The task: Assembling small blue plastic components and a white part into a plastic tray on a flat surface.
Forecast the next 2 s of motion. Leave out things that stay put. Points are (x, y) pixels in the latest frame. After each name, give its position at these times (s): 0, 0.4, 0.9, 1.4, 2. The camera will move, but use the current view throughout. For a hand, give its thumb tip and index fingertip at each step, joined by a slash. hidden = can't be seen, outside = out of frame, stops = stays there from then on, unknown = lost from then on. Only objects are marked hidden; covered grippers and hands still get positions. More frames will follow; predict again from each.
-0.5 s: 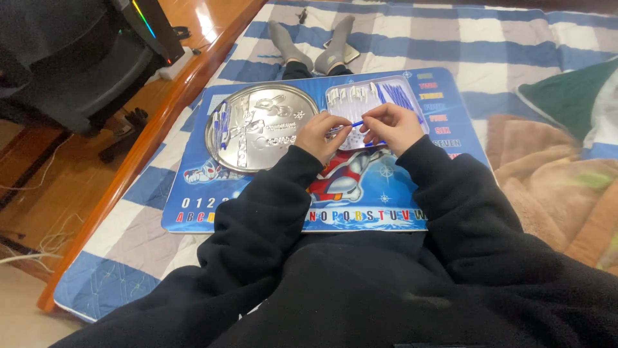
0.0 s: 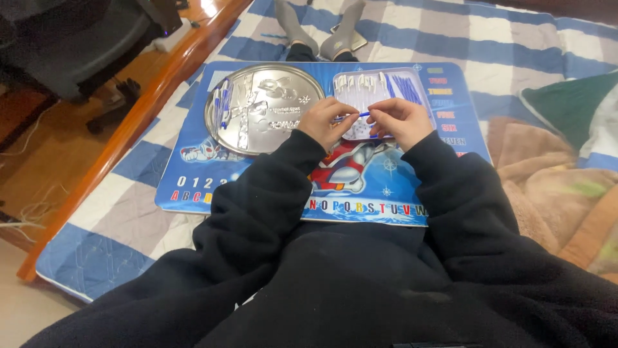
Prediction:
small blue plastic pen component: (363, 114) (362, 115) (362, 120) (362, 124) (363, 130)
left hand: (356, 117)/(356, 113) (357, 119)/(357, 114) (359, 124)/(356, 117) (363, 130)/(361, 120) (367, 142)/(363, 136)
right hand: (373, 114)/(371, 108) (373, 114)/(369, 109) (371, 116)/(365, 115) (366, 124)/(369, 122) (363, 131)/(365, 145)

